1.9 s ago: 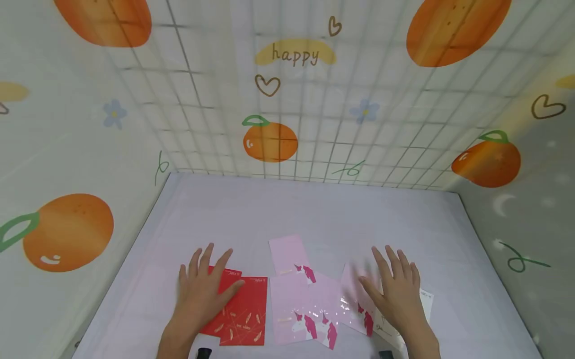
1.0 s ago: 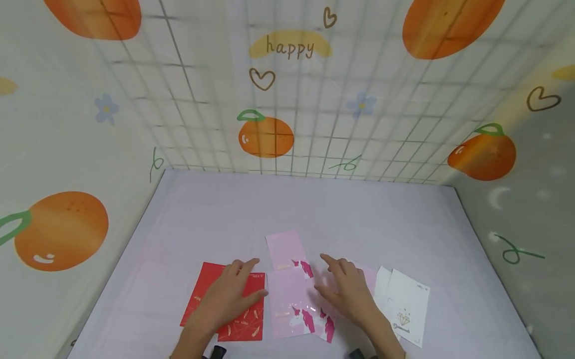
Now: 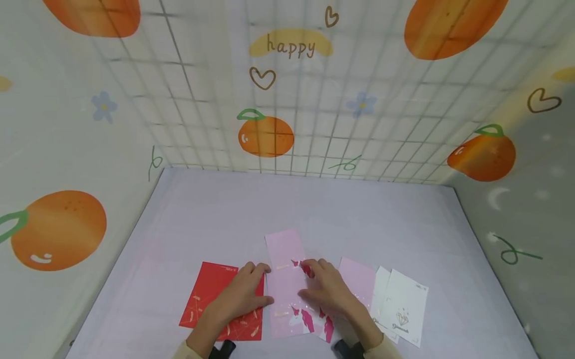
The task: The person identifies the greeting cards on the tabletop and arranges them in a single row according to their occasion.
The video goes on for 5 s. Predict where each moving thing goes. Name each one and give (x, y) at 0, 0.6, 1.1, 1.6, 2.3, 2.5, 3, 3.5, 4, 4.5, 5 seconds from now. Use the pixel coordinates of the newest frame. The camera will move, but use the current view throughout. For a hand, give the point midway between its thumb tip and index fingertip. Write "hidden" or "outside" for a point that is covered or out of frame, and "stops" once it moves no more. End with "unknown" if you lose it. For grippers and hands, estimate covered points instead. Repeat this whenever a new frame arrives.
pink unicorn greeting card: (290, 301) (289, 302) (289, 301) (289, 301) (297, 280) (297, 271) (297, 263) (291, 255) (288, 253) (278, 240) (250, 219)
left hand: (271, 287) (272, 288) (271, 290) (272, 288) (274, 273) (277, 270) (276, 270) (272, 264) (268, 263) (258, 250) (232, 228)
right hand: (298, 277) (299, 278) (298, 279) (300, 278) (312, 261) (314, 254) (313, 247) (310, 255) (304, 262) (294, 248) (267, 225)

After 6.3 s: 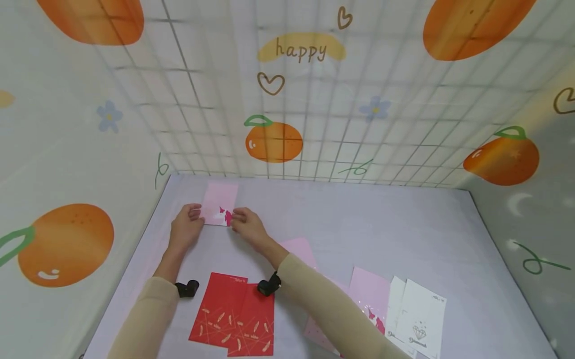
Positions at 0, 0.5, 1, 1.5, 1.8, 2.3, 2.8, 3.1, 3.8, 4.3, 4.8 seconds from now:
pink unicorn greeting card: (301, 254) (301, 254) (301, 254) (301, 254) (301, 254) (301, 254) (301, 254) (301, 254) (301, 254) (309, 278) (309, 279)
left hand: (199, 211) (202, 212) (207, 211) (232, 218) (248, 232) (269, 249) (274, 252) (276, 247) (277, 253) stops
right hand: (230, 217) (230, 216) (235, 211) (257, 216) (272, 227) (294, 244) (305, 245) stops

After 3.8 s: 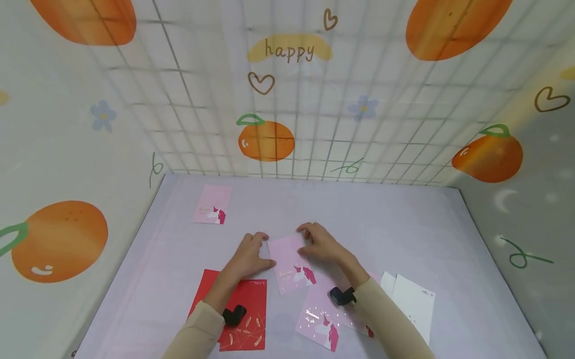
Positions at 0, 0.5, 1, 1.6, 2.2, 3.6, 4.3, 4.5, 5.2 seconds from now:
pink unicorn greeting card: (291, 263) (290, 264) (290, 265) (290, 265) (299, 255) (298, 251) (296, 250) (296, 249) (288, 236)
left hand: (270, 250) (270, 251) (270, 254) (270, 255) (273, 247) (281, 257) (280, 256) (280, 256) (269, 243)
right hand: (297, 240) (296, 242) (299, 239) (296, 239) (309, 231) (312, 230) (313, 255) (313, 257) (304, 244)

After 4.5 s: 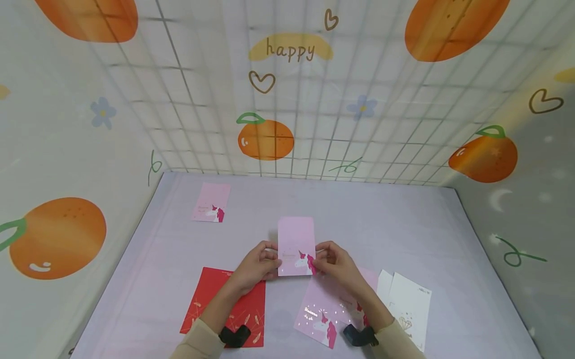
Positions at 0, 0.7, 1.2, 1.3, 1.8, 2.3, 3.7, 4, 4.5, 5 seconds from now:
pink unicorn greeting card: (296, 246) (288, 234) (263, 213) (259, 209) (246, 202) stops
left hand: (279, 254) (269, 241) (245, 220) (241, 217) (227, 208) (226, 208) (245, 218) (253, 227) (277, 241) (297, 248)
right hand: (312, 255) (303, 243) (279, 222) (274, 219) (259, 212) (255, 213) (278, 216) (290, 224) (313, 238) (340, 245)

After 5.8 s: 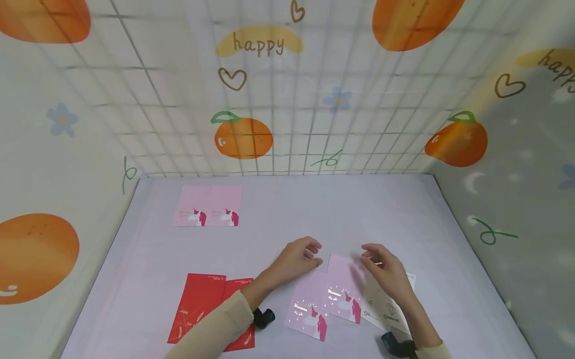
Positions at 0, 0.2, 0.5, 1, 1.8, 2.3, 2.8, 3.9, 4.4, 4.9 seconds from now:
pink unicorn greeting card: (345, 287) (345, 287) (345, 287) (344, 288) (344, 287) (343, 286) (343, 281) (342, 265) (341, 261) (334, 250)
left hand: (319, 253) (326, 255) (331, 259) (330, 264) (327, 266) (328, 264) (331, 258) (322, 270) (321, 269) (316, 260)
right hand: (360, 253) (363, 256) (361, 263) (359, 266) (359, 263) (357, 261) (360, 257) (362, 243) (360, 242) (350, 252)

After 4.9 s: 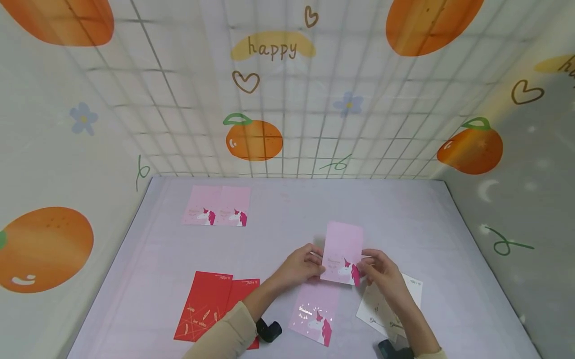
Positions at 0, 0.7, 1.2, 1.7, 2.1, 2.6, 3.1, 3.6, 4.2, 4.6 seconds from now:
pink unicorn greeting card: (342, 253) (336, 247) (313, 232) (280, 213) (266, 203) stops
left hand: (323, 263) (317, 256) (294, 240) (262, 222) (249, 212) (248, 212) (249, 213) (249, 212) (260, 218) (267, 227)
right hand: (358, 257) (350, 255) (328, 238) (295, 217) (281, 208) (279, 209) (279, 210) (281, 209) (294, 212) (305, 221)

